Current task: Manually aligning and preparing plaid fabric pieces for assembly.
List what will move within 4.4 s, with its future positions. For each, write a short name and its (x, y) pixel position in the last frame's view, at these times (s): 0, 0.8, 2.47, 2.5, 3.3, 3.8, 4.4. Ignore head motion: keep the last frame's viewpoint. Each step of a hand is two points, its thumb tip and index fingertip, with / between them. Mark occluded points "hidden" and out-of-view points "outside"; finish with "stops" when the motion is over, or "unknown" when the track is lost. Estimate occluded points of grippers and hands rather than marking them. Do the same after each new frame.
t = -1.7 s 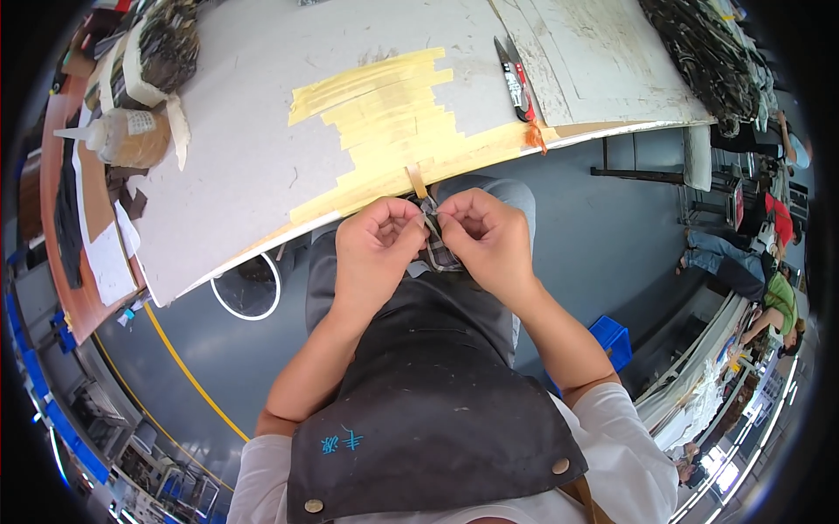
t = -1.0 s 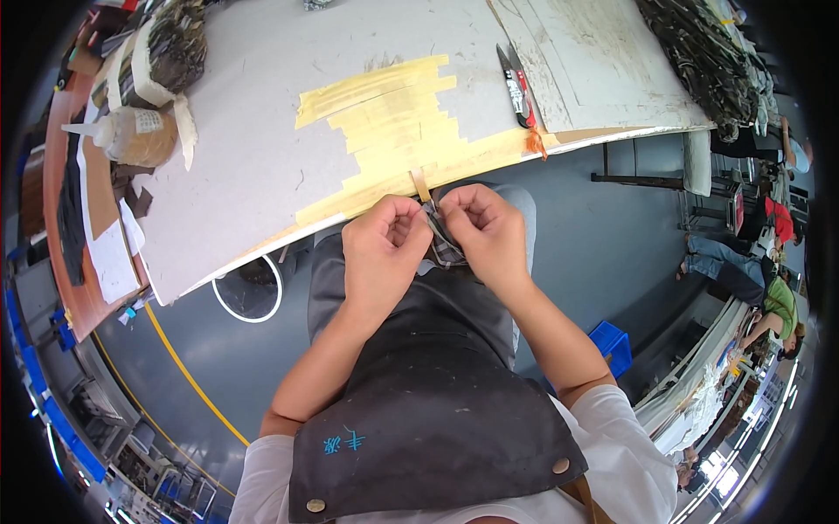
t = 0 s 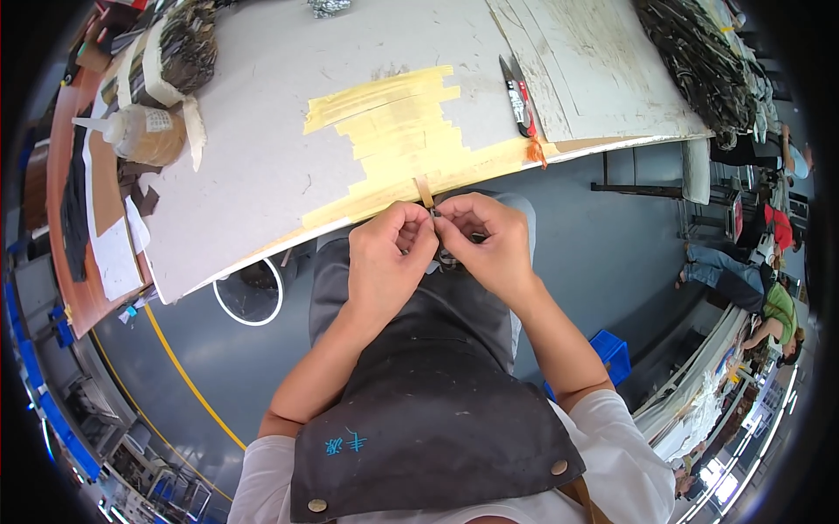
olive plaid fabric piece with zipper: (444, 257) (442, 256) (434, 255) (434, 258) (463, 407) (454, 409) (460, 386)
left hand: (429, 225)/(426, 225) (427, 226)/(425, 229) (402, 222)/(434, 220) (400, 228)/(435, 226) (426, 386)/(464, 345) (411, 381)/(448, 338) (377, 380)/(448, 346)
right hand: (441, 220)/(444, 209) (442, 212)/(440, 218) (445, 280)/(455, 270) (447, 288)/(457, 279) (442, 393)/(448, 369) (442, 401)/(439, 370) (482, 409)/(493, 362)

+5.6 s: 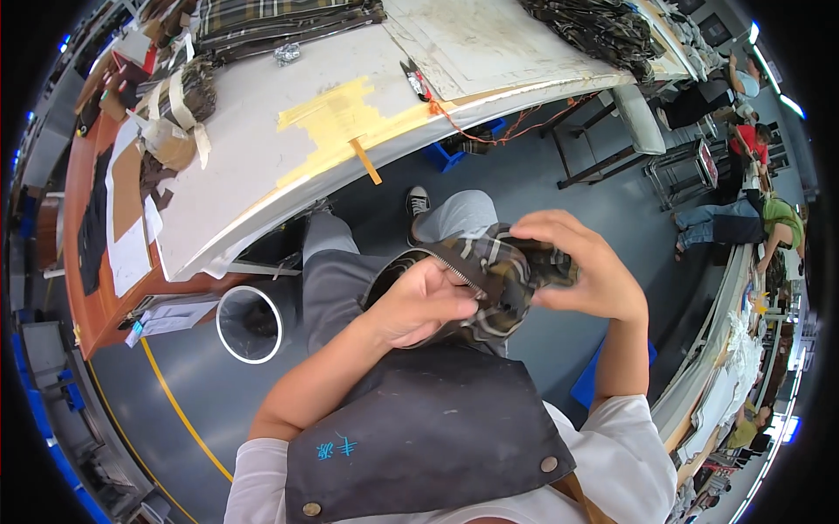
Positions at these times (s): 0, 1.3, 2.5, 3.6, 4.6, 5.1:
olive plaid fabric piece with zipper: (488, 278) (402, 245) (400, 242) (398, 235) (390, 232) (380, 233)
left hand: (468, 300)/(489, 256) (375, 226)/(411, 225) (382, 219)/(409, 219) (379, 208)/(392, 212) (376, 181)/(373, 164) (349, 160)/(344, 152)
right hand: (538, 292)/(522, 240) (423, 223)/(422, 211) (406, 211)/(411, 213) (405, 196)/(408, 190) (397, 184)/(393, 176) (396, 187)/(392, 178)

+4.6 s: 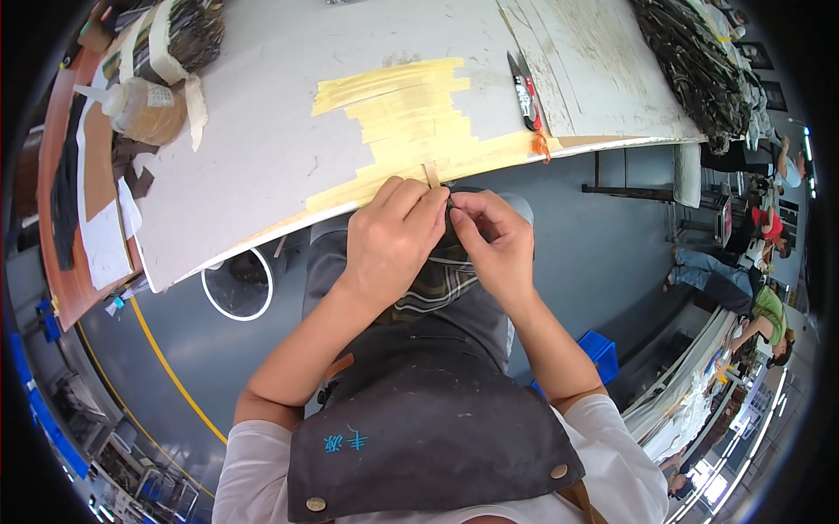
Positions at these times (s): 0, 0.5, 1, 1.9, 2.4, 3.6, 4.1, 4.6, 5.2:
olive plaid fabric piece with zipper: (439, 279) (424, 269) (433, 262) (433, 279) (443, 282) (442, 277) (446, 276) stops
left hand: (434, 209)/(439, 192) (408, 177)/(405, 170) (411, 267)/(407, 239) (431, 237)/(429, 232) (443, 231)/(442, 223) (437, 226)/(435, 220) (440, 219)/(440, 218) stops
right hand: (456, 213)/(454, 202) (454, 215)/(451, 203) (462, 239)/(455, 204) (460, 230)/(459, 231) (461, 230)/(457, 231) (457, 222)/(456, 219) (456, 218)/(458, 211) stops

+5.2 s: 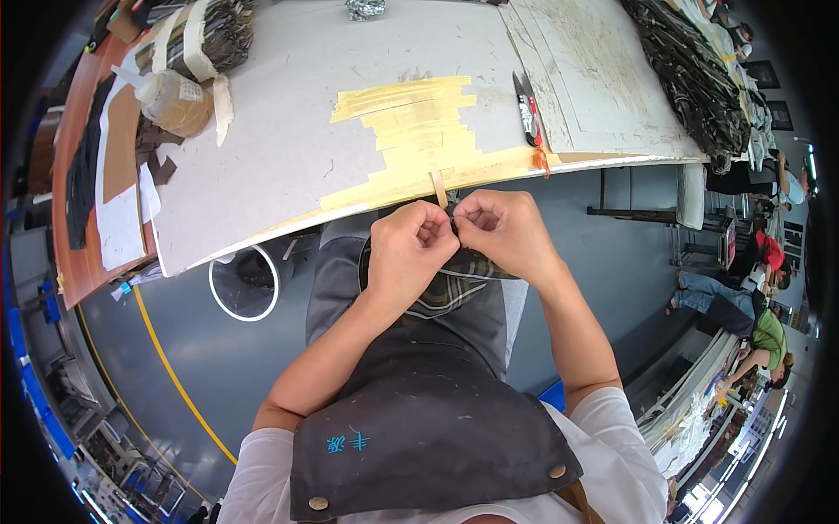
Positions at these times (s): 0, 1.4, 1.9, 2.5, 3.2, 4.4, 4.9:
olive plaid fabric piece with zipper: (452, 284) (448, 279) (438, 270) (443, 271) (447, 267) (434, 338) (420, 383)
left hand: (445, 226)/(444, 225) (439, 217)/(441, 220) (436, 222)/(438, 212) (438, 210)/(444, 211) (436, 209)/(443, 210) (403, 388)/(434, 329) (383, 372)/(435, 341)
right hand: (460, 223)/(461, 220) (452, 211)/(456, 211) (454, 217)/(457, 214) (452, 206)/(455, 202) (448, 199)/(445, 193) (482, 359)/(475, 347) (451, 384)/(441, 365)

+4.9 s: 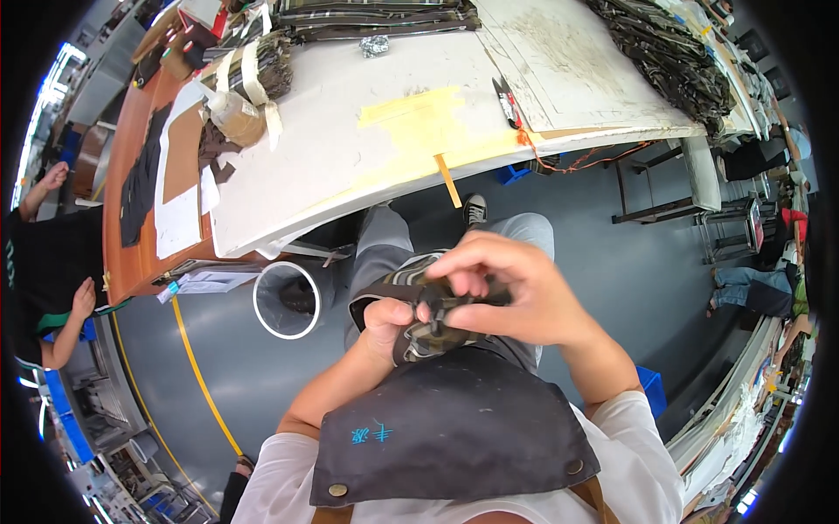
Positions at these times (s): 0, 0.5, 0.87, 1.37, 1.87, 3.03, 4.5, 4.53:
olive plaid fabric piece with zipper: (430, 314) (437, 323) (438, 319) (447, 320) (455, 307) (655, 22) hidden hidden
olive plaid fabric piece with zipper: (374, 5) (374, 5) (374, 5) (374, 5) (374, 5) outside (491, 250) (495, 261)
left hand: (398, 311)/(446, 285) (390, 294)/(436, 269) (394, 280)/(435, 268) (407, 291)/(425, 294) (407, 289)/(442, 274) outside (477, 294)/(492, 286) (470, 301)/(486, 293)
right hand: (456, 307)/(442, 281) (413, 296)/(397, 271) (416, 302)/(396, 261) (433, 293)/(438, 281) (434, 325)/(426, 269) outside (564, 300)/(562, 272) (576, 317)/(572, 293)

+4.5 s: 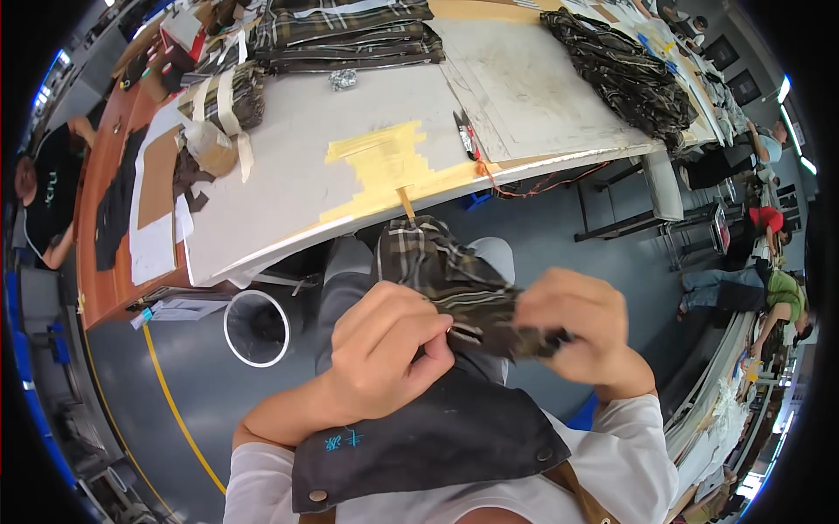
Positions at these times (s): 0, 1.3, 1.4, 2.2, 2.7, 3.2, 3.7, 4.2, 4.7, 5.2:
olive plaid fabric piece with zipper: (452, 288) (420, 290) (420, 296) (421, 287) (415, 282) (413, 280) (410, 265) (415, 266) (419, 272) (421, 273)
left hand: (431, 325)/(444, 318) (421, 340)/(447, 308) (412, 336)/(436, 316) (419, 271)/(439, 272) (415, 260)/(434, 260) (415, 254)/(432, 255) (413, 227)/(426, 227) (405, 243)/(399, 230) (410, 240)/(415, 242) (410, 240)/(414, 242)
right hand: (532, 335)/(526, 314) (469, 302)/(454, 285) (469, 317)/(451, 301) (442, 265)/(446, 264) (440, 256)/(442, 258) (441, 252)/(445, 254) (439, 256)/(447, 248) (431, 237)/(434, 234) (425, 240)/(428, 234) (425, 239)/(425, 233)

